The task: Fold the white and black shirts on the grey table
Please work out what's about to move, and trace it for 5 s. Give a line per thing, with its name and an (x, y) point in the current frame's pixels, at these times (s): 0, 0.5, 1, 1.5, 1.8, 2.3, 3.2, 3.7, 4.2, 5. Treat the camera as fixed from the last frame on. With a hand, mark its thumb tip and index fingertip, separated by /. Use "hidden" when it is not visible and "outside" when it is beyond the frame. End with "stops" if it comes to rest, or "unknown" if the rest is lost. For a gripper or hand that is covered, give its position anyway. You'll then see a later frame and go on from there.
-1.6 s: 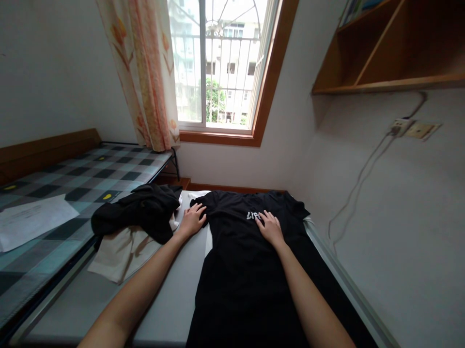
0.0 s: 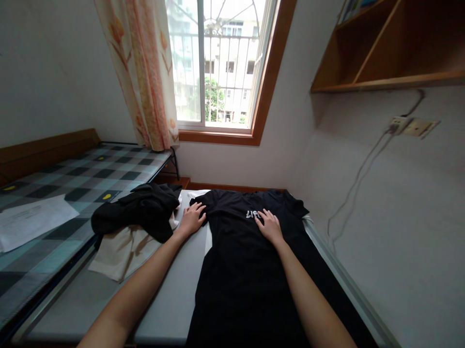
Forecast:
black T-shirt with white lettering: (258, 263) (258, 263) (259, 265) (259, 265) (260, 266) (261, 268) (261, 264) (261, 252) (260, 252) (255, 249)
left hand: (205, 213)/(206, 206) (205, 213)/(206, 206) (203, 208)/(204, 206) (201, 212)/(201, 206) (201, 212)/(201, 206) (198, 208)/(196, 204) (199, 206)/(201, 202) (201, 205)/(200, 204) (200, 201)/(199, 202) (196, 198)/(196, 193)

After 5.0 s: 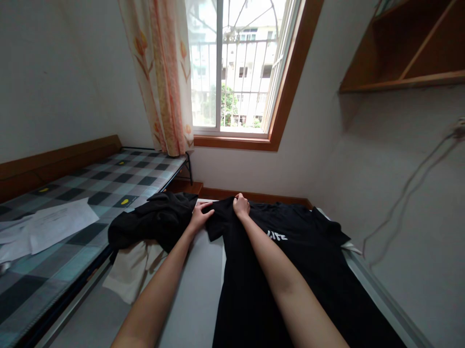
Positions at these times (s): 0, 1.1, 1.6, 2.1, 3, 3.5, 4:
black T-shirt with white lettering: (280, 275) (283, 282) (281, 283) (280, 287) (281, 290) (282, 298) (283, 299)
left hand: (212, 210)/(212, 204) (204, 218)/(210, 212) (219, 219)/(219, 212) (220, 219)/(218, 211) (218, 215)/(215, 215) (216, 218)/(214, 219) (218, 214)/(216, 216)
right hand: (237, 198)/(236, 198) (247, 222)/(249, 214) (248, 224)/(248, 217) (257, 223)/(259, 218) (258, 228)/(258, 221) (260, 238)/(259, 229) (260, 238)/(259, 229)

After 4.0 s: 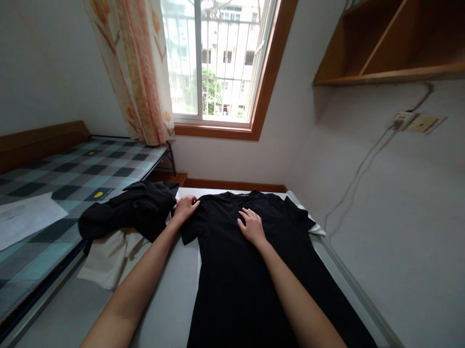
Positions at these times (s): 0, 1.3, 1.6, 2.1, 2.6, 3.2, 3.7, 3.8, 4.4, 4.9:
left hand: (200, 200)/(198, 202) (194, 202)/(195, 201) (193, 206)/(192, 207) (199, 205)/(196, 204) (191, 204)/(189, 203) (206, 203)/(207, 196) (210, 208)/(207, 198) stops
right hand: (239, 219)/(238, 212) (238, 219)/(238, 212) (238, 216)/(237, 212) (210, 200)/(209, 195) (217, 192)/(216, 190) (273, 195)/(279, 191) (303, 196)/(306, 197) (307, 198)/(312, 199) (310, 209)/(316, 206) (236, 192)/(234, 189)

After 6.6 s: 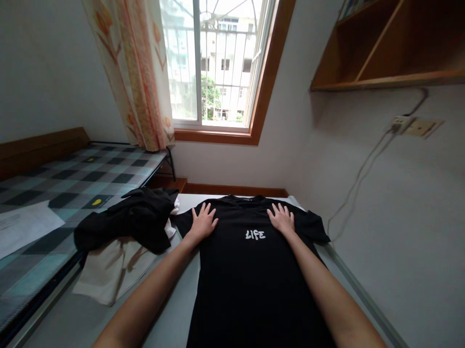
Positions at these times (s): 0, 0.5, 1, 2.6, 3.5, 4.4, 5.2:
black T-shirt with white lettering: (256, 272) (257, 269) (257, 271) (258, 269) (252, 266) (247, 261) (249, 262)
right hand: (268, 210)/(273, 204) (274, 207)/(277, 200) (311, 211)/(315, 213) (311, 220)/(315, 216) (255, 225)/(259, 214) stops

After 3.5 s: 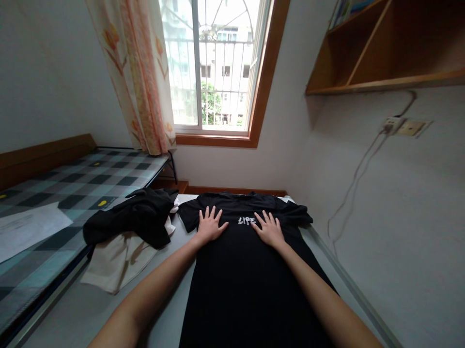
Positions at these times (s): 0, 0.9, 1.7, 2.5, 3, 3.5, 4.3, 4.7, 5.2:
left hand: (228, 223)/(222, 210) (219, 232)/(221, 225) (216, 232)/(219, 226) (217, 232)/(219, 227) (216, 233)/(219, 226) (192, 219)/(191, 212) (216, 232)/(219, 226) stops

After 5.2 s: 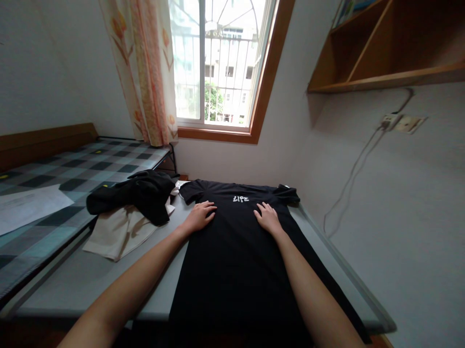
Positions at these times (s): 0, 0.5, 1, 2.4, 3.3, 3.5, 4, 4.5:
left hand: (215, 214)/(218, 209) (215, 214)/(218, 209) (214, 214)/(217, 209) (215, 214)/(218, 209) (215, 214)/(217, 209) (214, 214)/(217, 209) (214, 214)/(217, 209) (204, 195)/(208, 189)

